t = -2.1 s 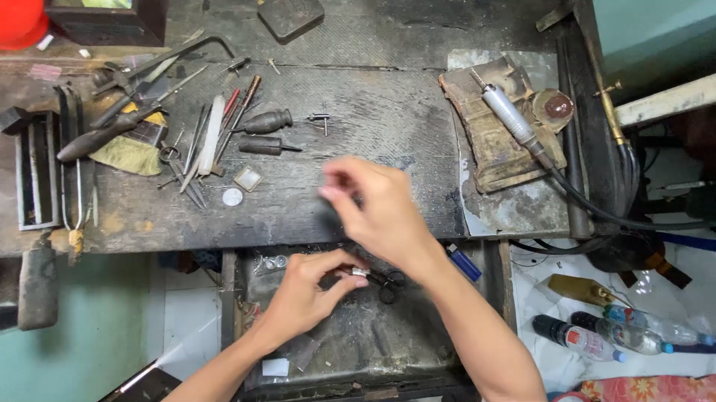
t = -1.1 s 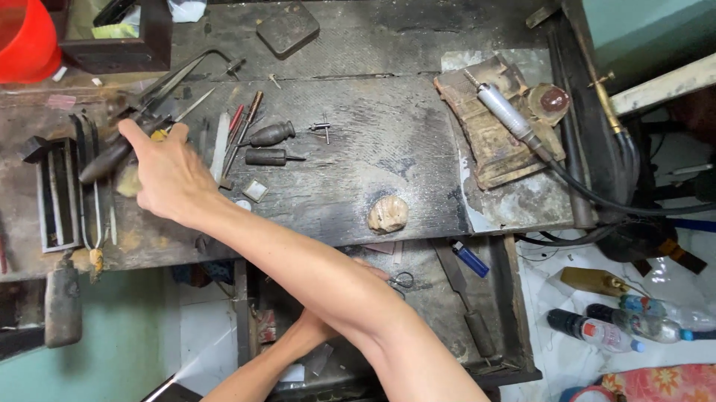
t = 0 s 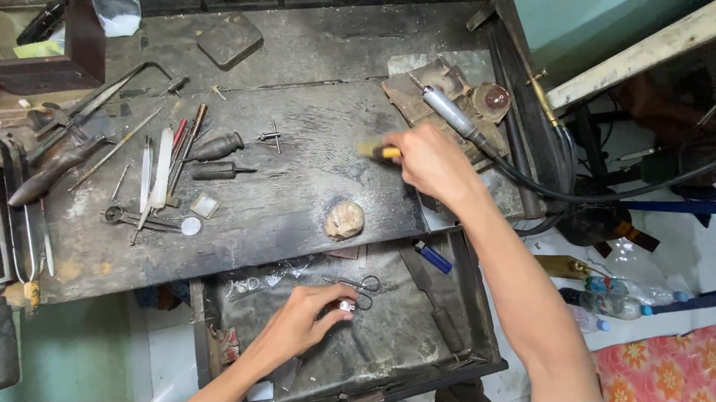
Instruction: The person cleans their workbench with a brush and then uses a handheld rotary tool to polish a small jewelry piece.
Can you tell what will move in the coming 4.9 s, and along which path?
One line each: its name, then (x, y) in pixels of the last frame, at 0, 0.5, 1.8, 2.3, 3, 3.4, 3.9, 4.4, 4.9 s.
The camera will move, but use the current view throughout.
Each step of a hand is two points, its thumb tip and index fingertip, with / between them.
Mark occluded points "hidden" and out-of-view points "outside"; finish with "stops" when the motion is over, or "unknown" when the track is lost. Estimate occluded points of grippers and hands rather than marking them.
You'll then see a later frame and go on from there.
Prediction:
wide paintbrush with stubby yellow handle: (381, 150) (383, 178) (359, 181) (390, 211) (388, 257) (455, 203) (398, 213) (374, 248) (327, 222)
small silver ring: (347, 305) (342, 303) (339, 300) (338, 302) (339, 303) (342, 305) (340, 303) (335, 299) (333, 299)
left hand: (354, 313)/(356, 299) (349, 311)/(350, 297) (346, 308)/(346, 295) (346, 310)/(347, 295) (347, 311)/(346, 296) (350, 313)/(351, 299) (346, 311)/(348, 297) (342, 307)/(343, 291) (338, 305)/(340, 293)
right hand: (414, 155)/(385, 143) (435, 181)/(401, 173) (391, 187)/(354, 199) (432, 220)/(378, 209) (432, 274)/(386, 256) (476, 211)/(453, 185) (429, 224)/(383, 202) (404, 259)/(366, 244) (354, 217)/(331, 219)

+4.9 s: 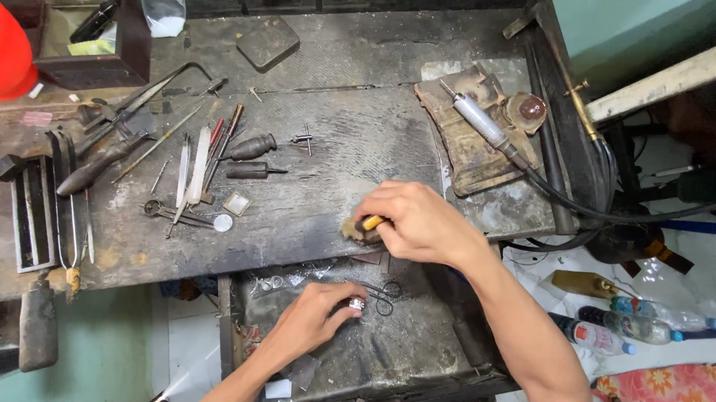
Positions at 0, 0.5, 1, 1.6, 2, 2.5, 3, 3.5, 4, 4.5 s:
wide paintbrush with stubby yellow handle: (361, 228) (368, 226) (418, 220) (379, 249) (360, 169) (320, 223) (317, 175) (313, 195) (325, 263) (338, 293)
left hand: (362, 310)/(363, 298) (365, 312)/(365, 299) (364, 312)/(366, 297) (364, 313)/(366, 298) (358, 307)/(360, 291) (348, 308)/(342, 313) (356, 309)/(360, 293) (359, 314)/(361, 295) (352, 312)/(363, 302) (361, 321)/(351, 326)
right hand: (385, 223)/(362, 224) (372, 249)/(357, 236) (444, 231)/(400, 222) (402, 261)/(378, 249) (360, 187)/(346, 173) (348, 252)/(307, 217) (373, 194)/(311, 172) (331, 195)/(310, 199) (353, 257)/(343, 265) (370, 293)/(367, 291)

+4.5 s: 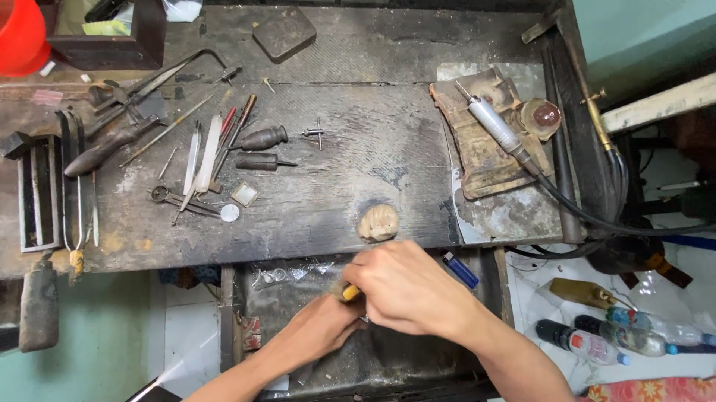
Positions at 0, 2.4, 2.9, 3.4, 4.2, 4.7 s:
wide paintbrush with stubby yellow handle: (346, 290) (419, 158) stops
left hand: (364, 319)/(354, 324) (381, 251)/(377, 234) (380, 258)/(383, 233) (376, 260)/(379, 238) (381, 254)/(385, 231) (383, 257)/(381, 223)

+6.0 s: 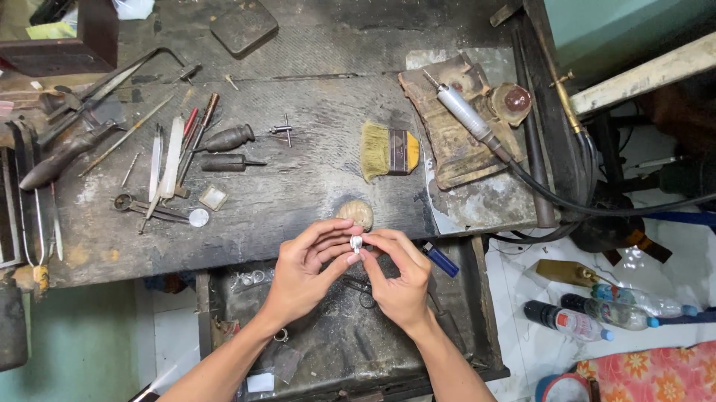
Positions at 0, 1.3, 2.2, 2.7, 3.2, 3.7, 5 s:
left hand: (358, 257)/(353, 222) (356, 262)/(349, 230) (350, 255)/(342, 223) (348, 253)/(350, 240) (352, 258)/(350, 238) (353, 259)/(350, 237) (349, 257)/(343, 223)
right hand: (362, 247)/(361, 237) (357, 255)/(355, 249) (352, 265)/(352, 241) (348, 270)/(348, 245) (350, 272)/(346, 251) (350, 273)/(347, 256) (351, 265)/(347, 254)

